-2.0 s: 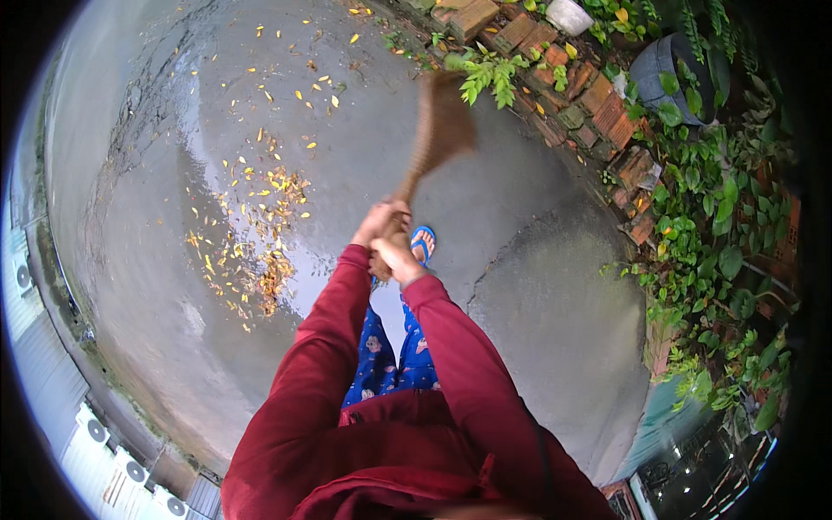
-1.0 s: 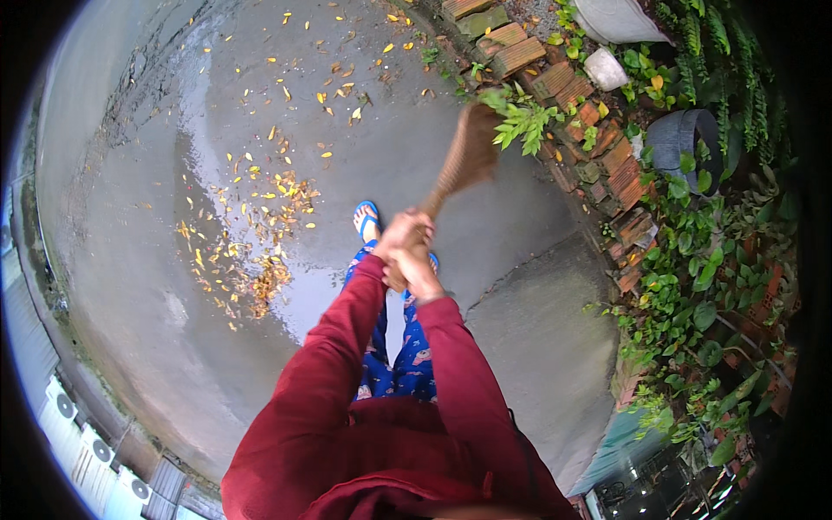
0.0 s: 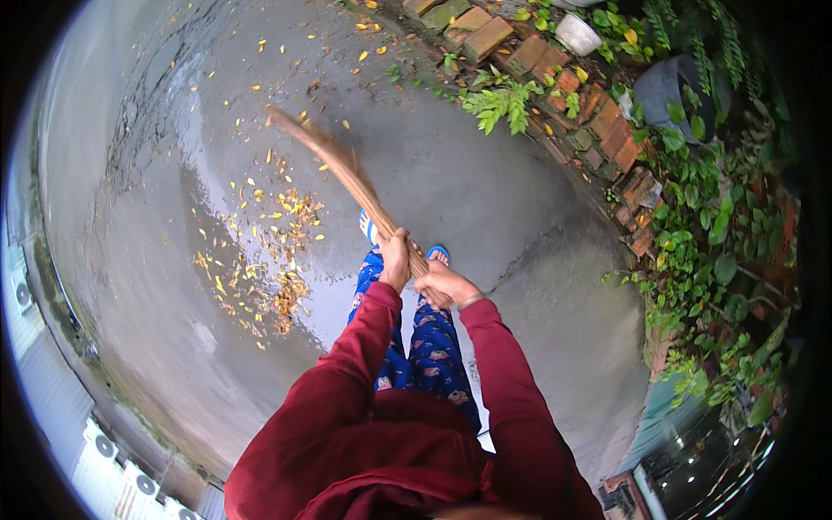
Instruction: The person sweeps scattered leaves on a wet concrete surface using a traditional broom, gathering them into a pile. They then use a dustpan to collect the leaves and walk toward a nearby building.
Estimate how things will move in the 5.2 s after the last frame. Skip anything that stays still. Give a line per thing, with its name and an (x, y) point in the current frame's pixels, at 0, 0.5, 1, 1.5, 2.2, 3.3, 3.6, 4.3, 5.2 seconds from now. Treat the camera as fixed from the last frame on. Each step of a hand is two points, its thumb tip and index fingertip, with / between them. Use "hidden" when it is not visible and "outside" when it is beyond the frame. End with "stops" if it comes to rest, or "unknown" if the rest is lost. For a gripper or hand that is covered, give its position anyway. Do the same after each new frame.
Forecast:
straw broom: (360, 190) (553, 288) (376, 161) (354, 165) (379, 103) (313, 124) (314, 88) (333, 30) (266, 83)
left hand: (405, 232)/(394, 230) (537, 331)/(541, 323) (413, 207)/(395, 192) (388, 217)/(378, 205) (442, 164)/(407, 155) (351, 177)/(343, 171) (374, 123)/(346, 128) (368, 60)/(353, 63) (327, 98)/(309, 107)
right hand: (416, 293)/(416, 285) (509, 346)/(506, 344) (411, 262)/(414, 251) (386, 265)/(386, 254) (431, 211)/(432, 200) (330, 224)/(333, 226) (367, 165)/(370, 160) (349, 93)/(351, 93) (338, 116)/(336, 114)

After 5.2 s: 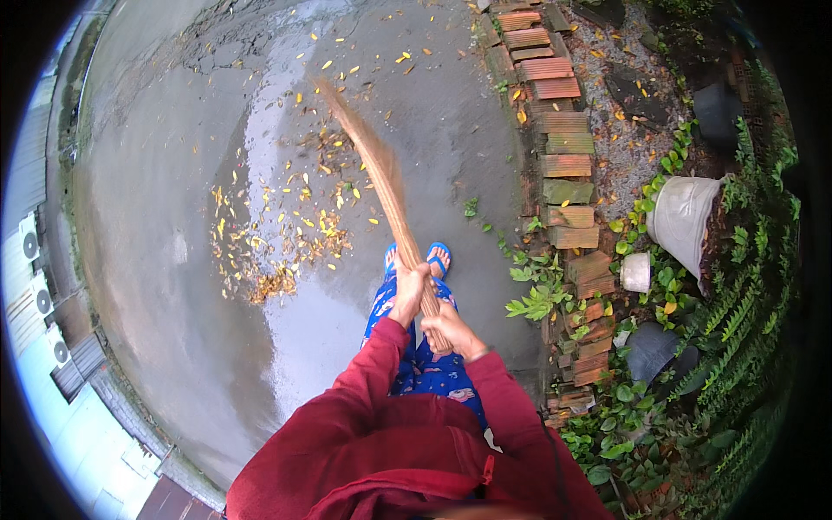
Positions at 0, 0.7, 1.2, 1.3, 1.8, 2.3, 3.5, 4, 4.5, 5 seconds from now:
straw broom: (389, 201) (419, 148) (407, 165) (430, 184) (397, 160) (417, 114) (403, 39) (392, 40) (377, 12) (294, 96)
left hand: (426, 268)/(406, 248) (452, 232)/(425, 205) (431, 263)/(402, 229) (441, 282)/(418, 245) (431, 241)/(400, 208) (437, 166)/(419, 151) (451, 85)/(418, 76) (435, 80)/(409, 83) (407, 30)/(392, 34) (361, 114)/(334, 129)
right hand: (426, 328)/(425, 314) (431, 283)/(435, 271) (405, 320)/(410, 303) (408, 334)/(414, 320) (408, 302)/(411, 293) (406, 200)/(407, 199) (448, 117)/(446, 114) (422, 103)/(423, 106) (392, 61)/(392, 63) (364, 150)/(366, 150)

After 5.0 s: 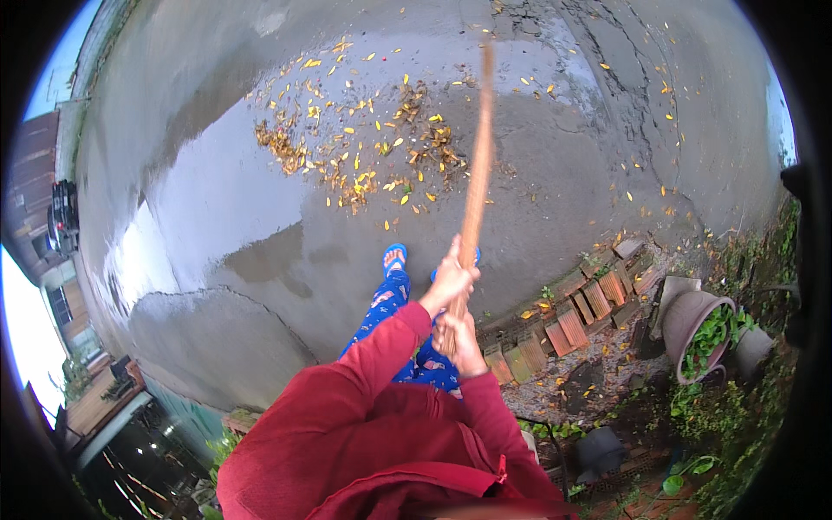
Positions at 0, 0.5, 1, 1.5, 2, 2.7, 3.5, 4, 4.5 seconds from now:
straw broom: (477, 188) (417, 232) (374, 258) (251, 240) (267, 357) (272, 294) (297, 384) (259, 369) (294, 362)
left hand: (474, 274)/(454, 237) (412, 273)/(411, 251) (370, 306)/(370, 274) (277, 298)/(279, 277) (289, 360)/(291, 361) (303, 327)/(299, 309) (299, 359)/(302, 362) (277, 388)/(281, 380) (294, 346)/(304, 354)
right hand: (441, 316)/(442, 309) (372, 297)/(373, 298) (327, 320)/(326, 324) (266, 338)/(268, 338) (316, 300)/(319, 292) (433, 203)/(437, 198) (316, 234)/(320, 226) (249, 258)/(252, 251) (259, 243)/(263, 235)

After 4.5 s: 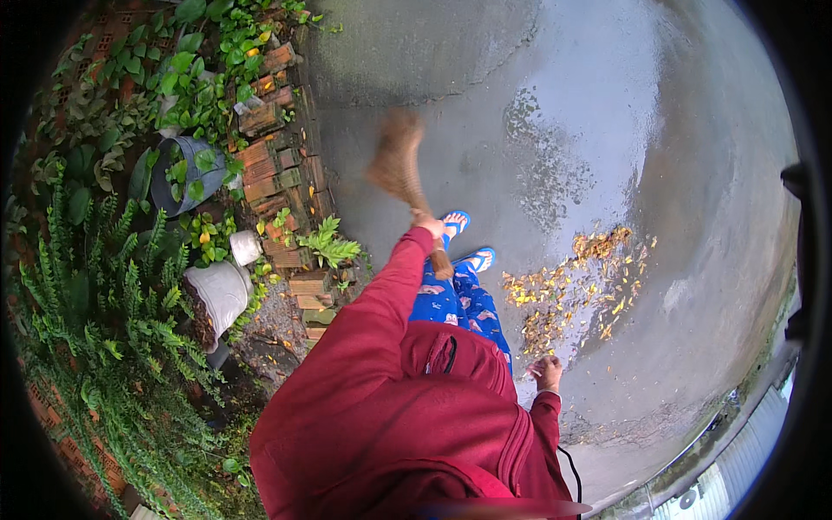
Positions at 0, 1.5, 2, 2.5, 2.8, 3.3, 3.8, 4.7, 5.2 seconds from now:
straw broom: (410, 188) (540, 212) (571, 267) (557, 318) (584, 341) (632, 205) (627, 219) (643, 226) (564, 340)
pile of yellow and brown leaves: (575, 285) (575, 285) (575, 285) (575, 285) (575, 285) (575, 285) (575, 285) (575, 285) (537, 332)
left hand: (434, 223)/(414, 213) (506, 241)/(507, 210) (509, 286)/(525, 263) (520, 337)/(519, 334) (558, 326)/(555, 320) (614, 205)/(609, 204) (597, 247)/(599, 234) (620, 238)/(620, 226) (535, 347)/(545, 325)
right hand: (545, 356)/(546, 358) (505, 378)/(504, 380) (471, 388)/(469, 388) (474, 387)/(476, 386) (485, 391)/(486, 389) (504, 458)/(498, 456) (447, 485)/(446, 481) (381, 463)/(381, 465) (396, 496)/(395, 497)

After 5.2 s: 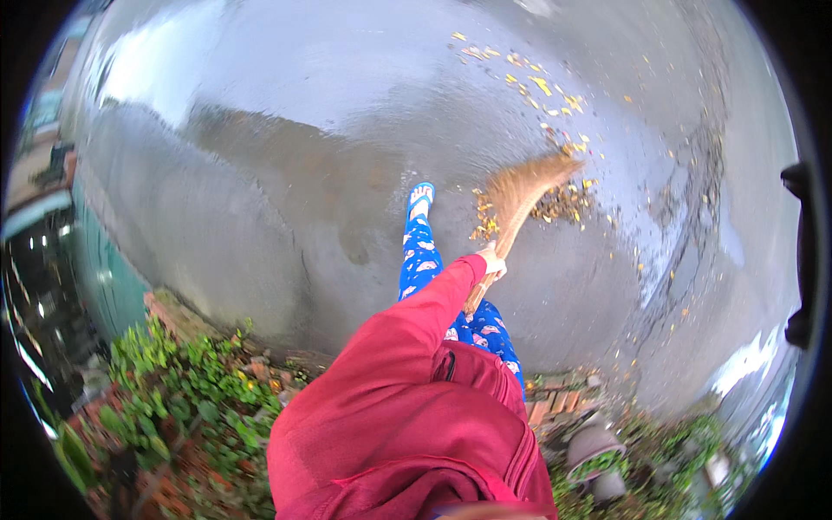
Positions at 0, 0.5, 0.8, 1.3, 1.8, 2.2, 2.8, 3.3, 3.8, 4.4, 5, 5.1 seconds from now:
straw broom: (511, 221) (318, 226) (273, 205) (418, 87) (521, 144) (437, 120) (500, 128) (407, 6) (509, 33) (578, 77) (546, 11) (568, 42)
pile of yellow and brown leaves: (549, 201) (542, 187) (542, 187) (542, 187) (552, 169) (562, 151) (556, 174) (549, 195) stops
left hand: (495, 273)/(487, 242) (343, 285)/(320, 261) (292, 204)/(294, 207) (447, 134)/(421, 116) (503, 196)/(502, 167) (392, 176)/(391, 144) (467, 171)/(469, 145) (389, 45)/(387, 38) (498, 73)/(486, 54) (528, 74)/(540, 72) (538, 34)/(531, 22) (546, 63)/(543, 45)
right hand: (586, 475)/(583, 478) (603, 391)/(601, 397) (589, 396)/(587, 402) (554, 433)/(550, 439) (486, 465)/(480, 470) (469, 437)/(465, 439) (551, 343)/(552, 346) (580, 297)/(579, 302) (496, 368)/(493, 371) (514, 346)/(510, 348) (476, 302)/(474, 305) (492, 284)/(490, 288)

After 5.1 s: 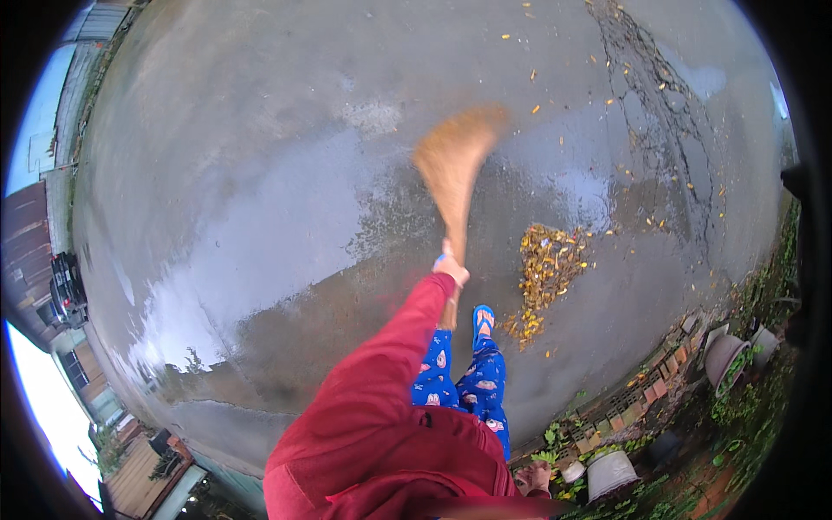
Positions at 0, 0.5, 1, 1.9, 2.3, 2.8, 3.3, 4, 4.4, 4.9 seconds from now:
straw broom: (454, 201) (429, 190) (368, 67) (588, 114) outside outside outside outside outside outside
left hand: (460, 267)/(440, 237) (403, 269)/(392, 225) (387, 89)/(383, 92) (543, 142)/(549, 129) (383, 26)/(371, 18) (452, 3)/outside outside outside outside outside
right hand: (535, 462)/(536, 463) (568, 376)/(568, 378) (597, 360)/(597, 362) (582, 305)/(582, 308) (606, 182)/(606, 184) (593, 32)/(594, 33) (623, 94)/(623, 100) outside outside outside

